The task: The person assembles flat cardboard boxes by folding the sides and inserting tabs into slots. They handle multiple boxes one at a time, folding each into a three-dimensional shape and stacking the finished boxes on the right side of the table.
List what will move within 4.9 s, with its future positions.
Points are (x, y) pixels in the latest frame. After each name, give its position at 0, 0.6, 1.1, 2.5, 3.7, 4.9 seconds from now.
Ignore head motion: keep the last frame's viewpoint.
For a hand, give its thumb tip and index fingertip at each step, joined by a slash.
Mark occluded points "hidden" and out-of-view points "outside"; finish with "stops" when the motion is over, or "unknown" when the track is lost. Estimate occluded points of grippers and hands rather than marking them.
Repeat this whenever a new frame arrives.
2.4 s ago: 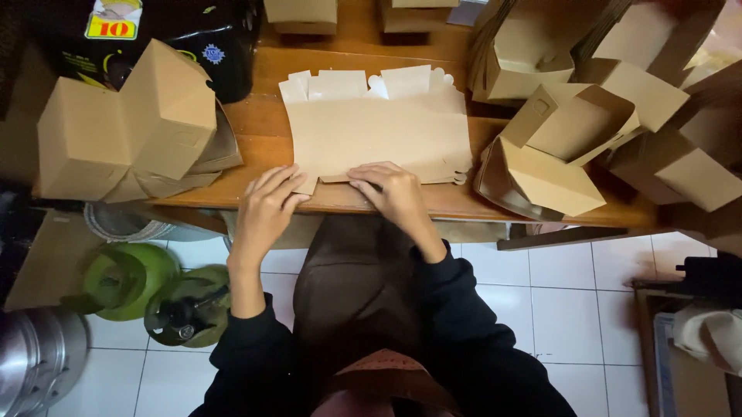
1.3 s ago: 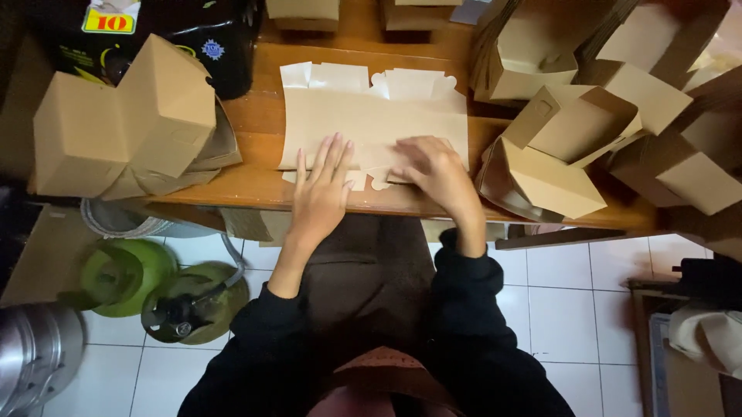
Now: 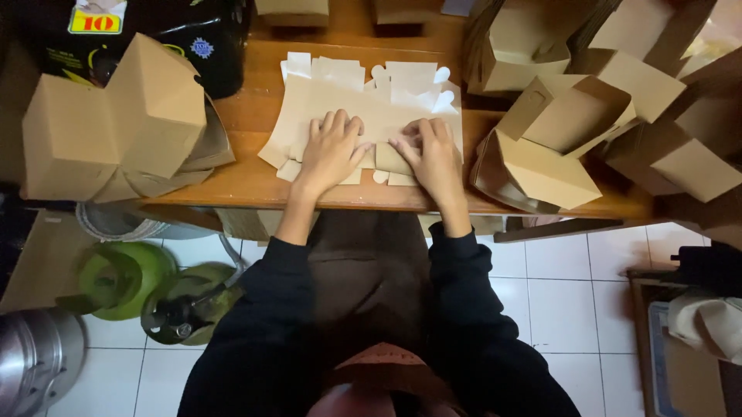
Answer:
brown cardboard fold-up box: (369, 125) (368, 121) (346, 138) (368, 117) (356, 129) (363, 122)
left hand: (368, 148)/(357, 136) (373, 133)/(362, 131) (306, 177)/(215, 149) (395, 148)/(397, 151) (398, 186)/(393, 131) (327, 163)/(321, 144)
right hand: (393, 143)/(407, 134) (395, 165)/(401, 165) (447, 136)/(437, 145) (424, 181)/(426, 158) (414, 180)/(430, 158) (410, 162)/(403, 149)

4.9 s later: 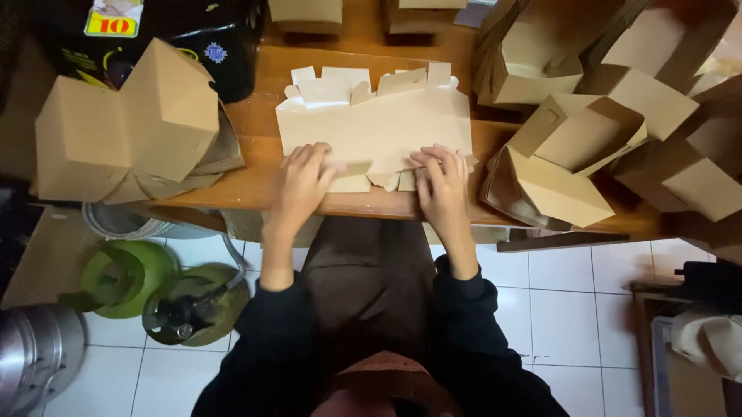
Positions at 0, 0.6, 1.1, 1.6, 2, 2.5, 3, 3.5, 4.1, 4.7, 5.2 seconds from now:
brown cardboard fold-up box: (373, 131) (371, 132) (376, 129) (375, 125) (376, 130) (374, 96) (352, 86) (350, 98) (352, 95) (346, 87) (348, 89)
left hand: (335, 171)/(330, 152) (318, 184)/(304, 182) (337, 184)/(329, 194) (371, 210)/(355, 206) (367, 217)/(370, 204) (382, 195)/(378, 190) (374, 152)/(379, 145) (390, 156)/(390, 143) (382, 155)/(379, 135) (382, 152)/(382, 139) (389, 152)/(387, 142)
right hand: (419, 172)/(413, 159) (353, 182)/(352, 174) (375, 192)/(390, 167) (382, 180)/(387, 170) (369, 210)/(383, 187) (382, 203)/(435, 173) (395, 184)/(399, 164) (409, 164)/(424, 170) (392, 168)/(405, 172) (393, 167)/(402, 165) (398, 161)/(406, 162)

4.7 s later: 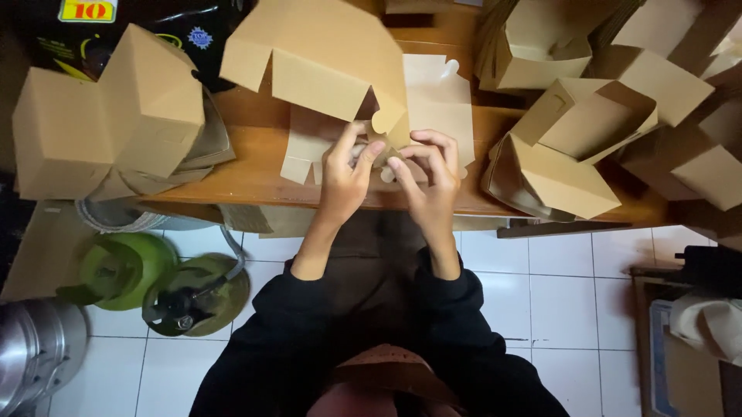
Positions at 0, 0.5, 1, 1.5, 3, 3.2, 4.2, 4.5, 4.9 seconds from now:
brown cardboard fold-up box: (342, 72) (344, 74) (346, 90) (383, 79) (359, 108) (355, 106) (354, 108) (352, 105) (350, 103)
left hand: (381, 141)/(381, 127) (388, 142)/(386, 130) (391, 150)/(386, 131) (402, 161)/(403, 149) (380, 168)/(370, 158) (382, 167)/(381, 164) (378, 161)/(377, 160) (384, 150)/(375, 134) (377, 159)/(368, 151)
right hand: (393, 157)/(403, 155) (398, 151)/(407, 152) (397, 151)/(454, 135) (414, 140)/(443, 107) (406, 148)/(416, 130) (408, 144)/(416, 124) (405, 149)/(412, 153) (400, 147)/(409, 155) (390, 150)/(406, 160)

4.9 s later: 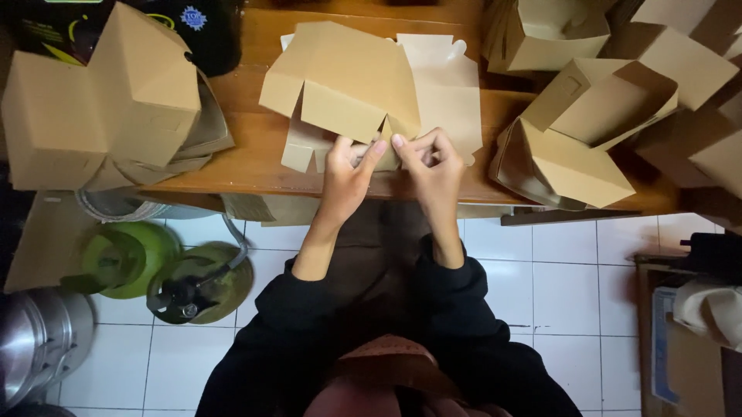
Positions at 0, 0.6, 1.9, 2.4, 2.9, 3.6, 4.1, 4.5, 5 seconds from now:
brown cardboard fold-up box: (351, 90) (349, 124) (332, 122) (369, 116) (370, 116) (375, 109) stops
left hand: (379, 149)/(370, 141) (381, 154)/(381, 155) (379, 156)/(381, 156) (392, 152)/(393, 130) (390, 144)/(392, 134) (389, 148)/(389, 143) (389, 147)/(384, 141) (393, 147)/(385, 148) (395, 148)/(377, 138)
right hand: (394, 140)/(410, 149) (413, 135)/(416, 114) (399, 166)/(406, 142) (418, 143)/(420, 143) (407, 133)/(425, 139) (403, 146)/(419, 152) (405, 135)/(414, 144) (412, 129)/(417, 140) (406, 126)/(438, 108)

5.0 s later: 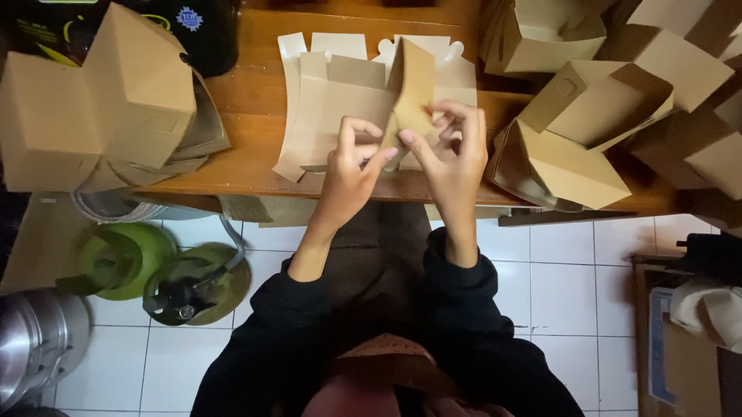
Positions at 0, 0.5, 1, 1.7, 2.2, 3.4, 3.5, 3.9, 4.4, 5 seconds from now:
brown cardboard fold-up box: (373, 107) (375, 112) (383, 86) (372, 94) (387, 80) (384, 79) (385, 78) (383, 76) (385, 99) (383, 94)
left hand: (392, 147)/(375, 136) (403, 150)/(403, 138) (381, 118)/(363, 106) (364, 121)/(347, 96) (387, 137)/(364, 102) (384, 134)/(361, 93) (385, 139)/(362, 100) (382, 130)/(359, 86) (410, 206)/(399, 151) (384, 159)/(358, 157)
right hand: (403, 125)/(436, 107) (410, 119)/(416, 122) (395, 146)/(443, 110) (407, 173)/(407, 137) (411, 137)/(429, 143) (402, 135)/(421, 138) (401, 135)/(420, 138) (393, 132)/(455, 101) (438, 101)/(464, 81) (404, 151)/(422, 169)

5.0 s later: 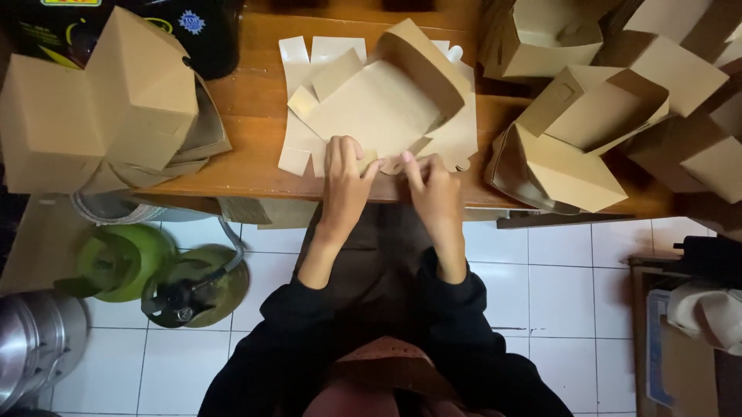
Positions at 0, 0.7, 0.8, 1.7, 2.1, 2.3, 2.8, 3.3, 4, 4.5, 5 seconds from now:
brown cardboard fold-up box: (383, 98) (368, 89) (368, 78) (354, 88) (356, 92) (367, 86) (369, 88) (368, 86) (368, 80) stops
left hand: (384, 163)/(358, 160) (367, 151)/(357, 156) (366, 143)/(358, 150) (382, 157)/(373, 157) (393, 154)/(379, 158) (388, 155)/(384, 153) (384, 153)/(380, 155) (382, 155)/(381, 155) (375, 150)/(378, 150) (375, 151)/(380, 144) (375, 151)/(378, 140)
right hand: (403, 155)/(421, 172) (395, 157)/(408, 154) (400, 151)/(408, 149) (395, 169)/(404, 168) (395, 161)/(401, 157) (393, 158)/(400, 158) (386, 156)/(392, 162) (382, 157)/(389, 160) (378, 153)/(384, 148) stops

